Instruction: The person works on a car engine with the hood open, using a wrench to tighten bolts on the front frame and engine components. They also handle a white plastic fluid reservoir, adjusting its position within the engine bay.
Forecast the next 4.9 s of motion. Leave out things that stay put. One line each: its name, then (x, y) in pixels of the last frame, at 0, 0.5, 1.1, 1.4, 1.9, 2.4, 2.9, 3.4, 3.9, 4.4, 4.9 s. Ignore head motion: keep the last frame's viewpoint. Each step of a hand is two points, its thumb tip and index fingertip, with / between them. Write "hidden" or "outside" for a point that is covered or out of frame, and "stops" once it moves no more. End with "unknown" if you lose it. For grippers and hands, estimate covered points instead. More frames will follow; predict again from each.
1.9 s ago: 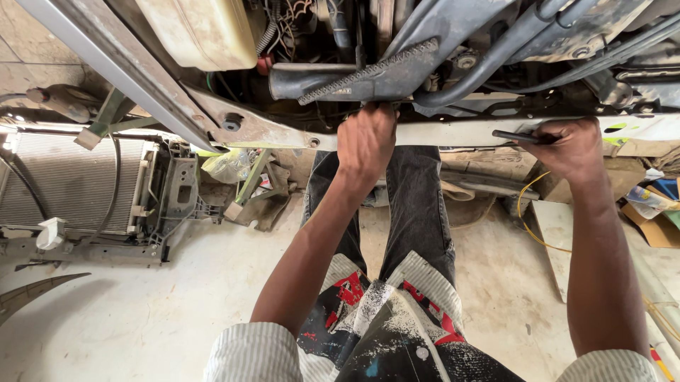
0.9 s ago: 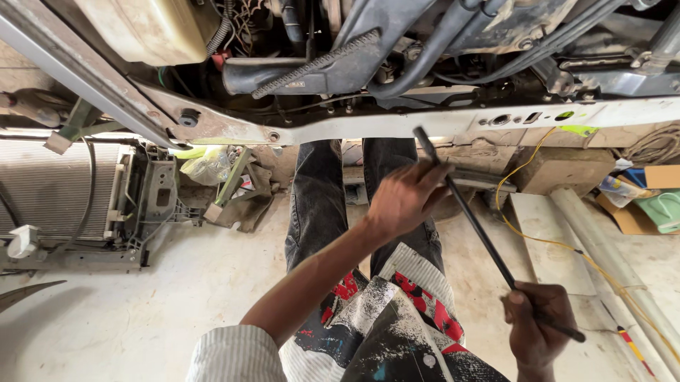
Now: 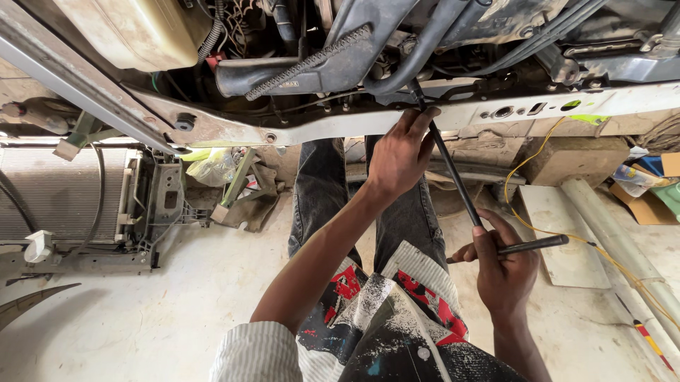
black T-handle socket wrench: (458, 183) (437, 188) (435, 170) (426, 175) (411, 176) (405, 173) (411, 175) (417, 172) (409, 179) stops
left hand: (430, 135)/(433, 108) (418, 135)/(428, 106) (438, 149)/(444, 138) (419, 144)/(412, 135) (406, 105)/(414, 105) (398, 107)/(412, 107) (404, 104)/(411, 112) (398, 93)/(411, 108) (395, 94)/(404, 116) (397, 88)/(407, 114) (404, 109)/(414, 111)
right hand: (477, 231)/(477, 212) (440, 223)/(451, 195) (443, 213)/(450, 185) (446, 283)/(507, 258) (424, 225)/(417, 221) (409, 225)/(444, 205) (426, 264)/(503, 275) (422, 233)/(418, 231) (434, 265)/(464, 244) (409, 226)/(423, 224) (406, 235)/(401, 228)

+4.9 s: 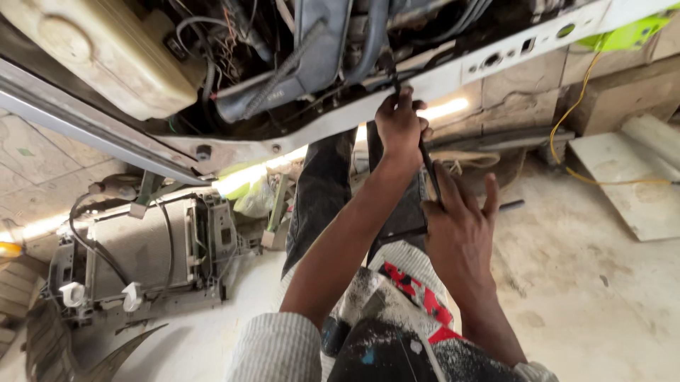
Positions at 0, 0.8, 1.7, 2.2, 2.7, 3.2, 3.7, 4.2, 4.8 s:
black T-handle socket wrench: (426, 157) (411, 145) (464, 187) (463, 206) (479, 187) (499, 165) (453, 167) (347, 127) (284, 100)
left hand: (405, 91)/(416, 91) (310, 163)/(316, 163) (365, 196)/(365, 192) (379, 168)/(376, 163) (377, 161)/(371, 151) (368, 175)/(364, 165) (350, 164)/(348, 152) (303, 160)/(303, 147) (273, 131)/(271, 121)
right hand: (434, 212)/(426, 206) (418, 198)/(406, 180) (479, 242)/(473, 220) (458, 214)/(460, 212) (465, 210)/(463, 208) (484, 177)/(486, 171) (457, 171)/(452, 164) (378, 146)/(366, 136) (331, 108)/(319, 102)

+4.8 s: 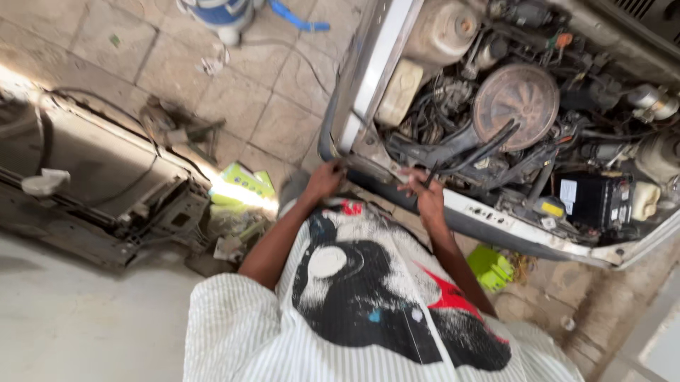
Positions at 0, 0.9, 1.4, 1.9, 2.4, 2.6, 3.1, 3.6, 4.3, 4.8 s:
black T-handle socket wrench: (391, 157) (354, 185) (357, 186) (359, 177) (375, 194) (376, 197) (383, 196) (400, 185) stops
left hand: (346, 171)/(342, 168) (345, 203)/(355, 198) (350, 201)/(358, 195) (344, 192)/(360, 186) (362, 209)/(380, 203) (367, 213)/(378, 209) (382, 205)/(388, 200) (389, 189)/(393, 189) (392, 178)/(396, 179) (400, 187)/(394, 184)
right hand: (411, 175)/(404, 171) (349, 210)/(352, 204) (349, 212)/(352, 205) (346, 199)/(351, 191) (358, 212)/(362, 208) (363, 215)/(365, 210) (379, 206)/(391, 203) (406, 195)/(422, 186) (403, 183)/(419, 187) (417, 195)/(423, 191)

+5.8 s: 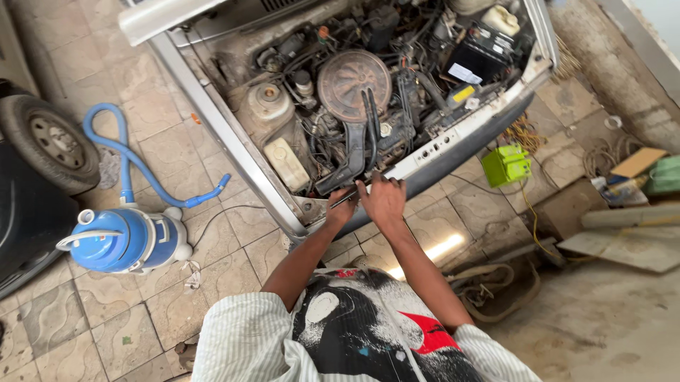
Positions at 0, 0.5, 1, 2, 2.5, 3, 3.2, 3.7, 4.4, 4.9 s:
right hand: (362, 185)/(375, 183) (366, 186)/(369, 176) (367, 193)/(358, 179) (368, 195)/(355, 187) (363, 195)/(358, 175) (357, 196)/(359, 179) (364, 200)/(351, 195) (357, 193)/(353, 181) (358, 197)/(356, 185) (355, 190)/(368, 178)

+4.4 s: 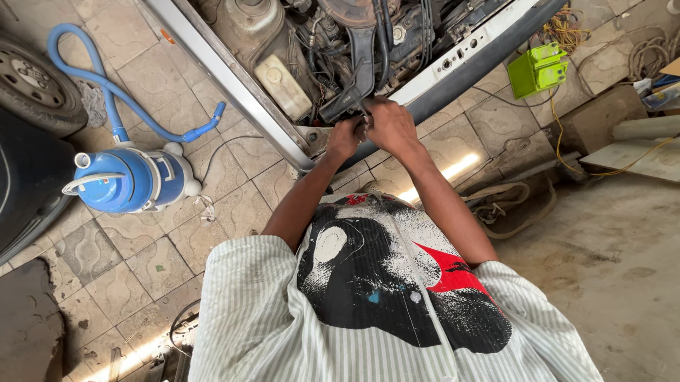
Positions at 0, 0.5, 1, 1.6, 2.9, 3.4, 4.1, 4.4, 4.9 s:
black T-handle socket wrench: (364, 115) (363, 115) (362, 118) (360, 130) (442, 110) (450, 99) (451, 94) (457, 92) (454, 103)
left hand: (362, 125)/(366, 125) (363, 123)/(364, 124) (360, 123)/(363, 122) (360, 133)/(358, 127) (451, 121)/(445, 121) (451, 112)/(448, 94) (461, 94)/(462, 78) (452, 99)/(457, 92) (448, 109)/(454, 102)
right hand: (368, 124)/(365, 110) (365, 116)/(379, 101) (369, 116)/(379, 113) (370, 138)/(346, 113) (469, 136)/(461, 116) (470, 115)/(468, 105) (470, 103)/(452, 96) (484, 101)/(479, 82) (470, 126)/(469, 105)

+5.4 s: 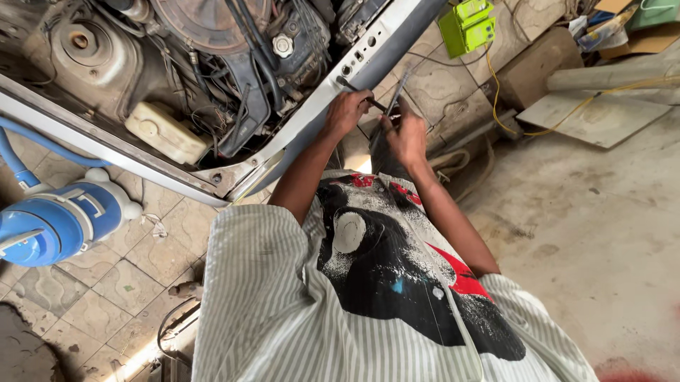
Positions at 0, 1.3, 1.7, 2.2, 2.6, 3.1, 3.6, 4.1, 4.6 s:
black T-handle socket wrench: (372, 102) (369, 101) (371, 101) (369, 105) (369, 106) (389, 103) (388, 96) stops
left hand: (368, 103)/(371, 97) (369, 106)/(374, 101) (366, 103)/(370, 100) (365, 107)/(370, 101) (362, 108)/(371, 104) (386, 103)/(391, 97) (383, 98)/(388, 91) stops
right hand: (382, 120)/(394, 98) (395, 127)/(386, 103) (385, 119)/(401, 98) (388, 124)/(413, 95) (393, 137)/(381, 119) (404, 120)/(405, 114) (405, 109)/(405, 106) (410, 114)/(401, 90) (403, 120)/(396, 107)

